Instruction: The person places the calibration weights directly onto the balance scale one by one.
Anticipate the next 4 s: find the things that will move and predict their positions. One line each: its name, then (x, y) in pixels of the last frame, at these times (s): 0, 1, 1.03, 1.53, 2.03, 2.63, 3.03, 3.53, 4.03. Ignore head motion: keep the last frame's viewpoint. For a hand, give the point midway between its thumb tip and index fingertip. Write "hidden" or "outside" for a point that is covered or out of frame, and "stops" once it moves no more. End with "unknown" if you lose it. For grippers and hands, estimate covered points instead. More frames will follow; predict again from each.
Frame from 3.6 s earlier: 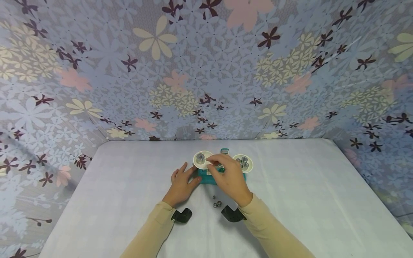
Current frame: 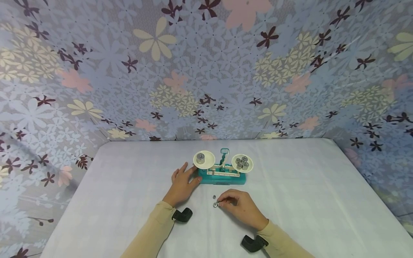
medium steel calibration weight: (219, 204) (219, 203) (219, 202) (219, 199) (219, 194) (217, 185) (215, 177) (213, 172) (211, 167)
right hand: (223, 201) (224, 198) (224, 198) (224, 195) (224, 189) (223, 182) (221, 175) (220, 170) (217, 165)

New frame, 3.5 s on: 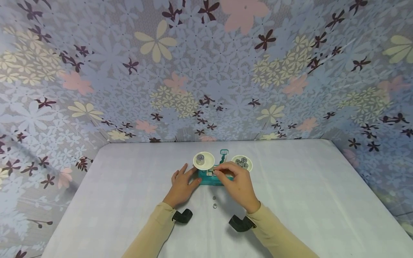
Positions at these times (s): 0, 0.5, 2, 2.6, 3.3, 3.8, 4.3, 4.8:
medium steel calibration weight: (213, 172) (211, 167) (206, 160) stops
right hand: (220, 170) (217, 165) (212, 158) (211, 156) (210, 155) (211, 156) (214, 163) (216, 173)

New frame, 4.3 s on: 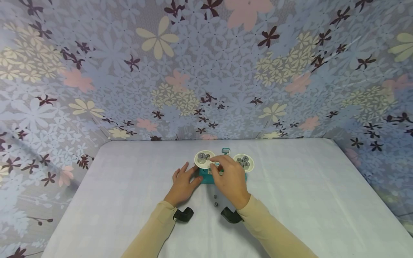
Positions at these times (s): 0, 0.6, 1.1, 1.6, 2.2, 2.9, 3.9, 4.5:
right hand: (215, 162) (217, 172) (218, 181) (218, 189) (220, 194) (220, 198) (219, 202) (220, 202)

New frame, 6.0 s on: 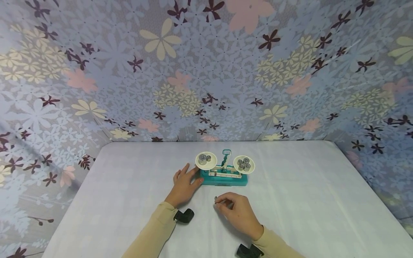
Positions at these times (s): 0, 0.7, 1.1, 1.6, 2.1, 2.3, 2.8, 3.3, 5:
small steel calibration weight: (215, 206) (216, 198) (215, 195) (214, 192) (213, 187) (212, 184) (211, 178) (209, 174) (204, 164)
right hand: (221, 202) (221, 196) (221, 193) (220, 190) (219, 184) (218, 182) (217, 176) (214, 172) (209, 163)

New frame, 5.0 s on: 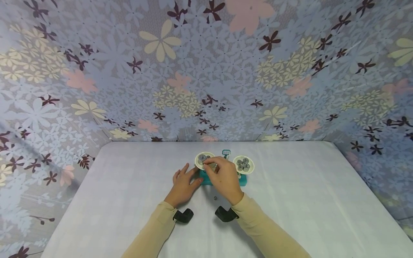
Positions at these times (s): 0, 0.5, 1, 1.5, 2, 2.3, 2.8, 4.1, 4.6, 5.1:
right hand: (209, 163) (208, 163) (211, 163) (214, 168) (215, 173) (216, 179) (218, 189) (221, 195) stops

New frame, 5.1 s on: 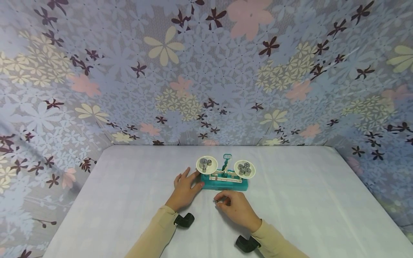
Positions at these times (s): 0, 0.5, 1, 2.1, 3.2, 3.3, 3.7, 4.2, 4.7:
tiny steel calibration weight: (216, 202) (215, 202) (215, 202) (213, 197) (213, 186) (213, 185) (212, 179) (212, 175) (211, 172)
right hand: (220, 201) (220, 200) (220, 200) (220, 195) (219, 184) (219, 183) (219, 178) (217, 173) (217, 170)

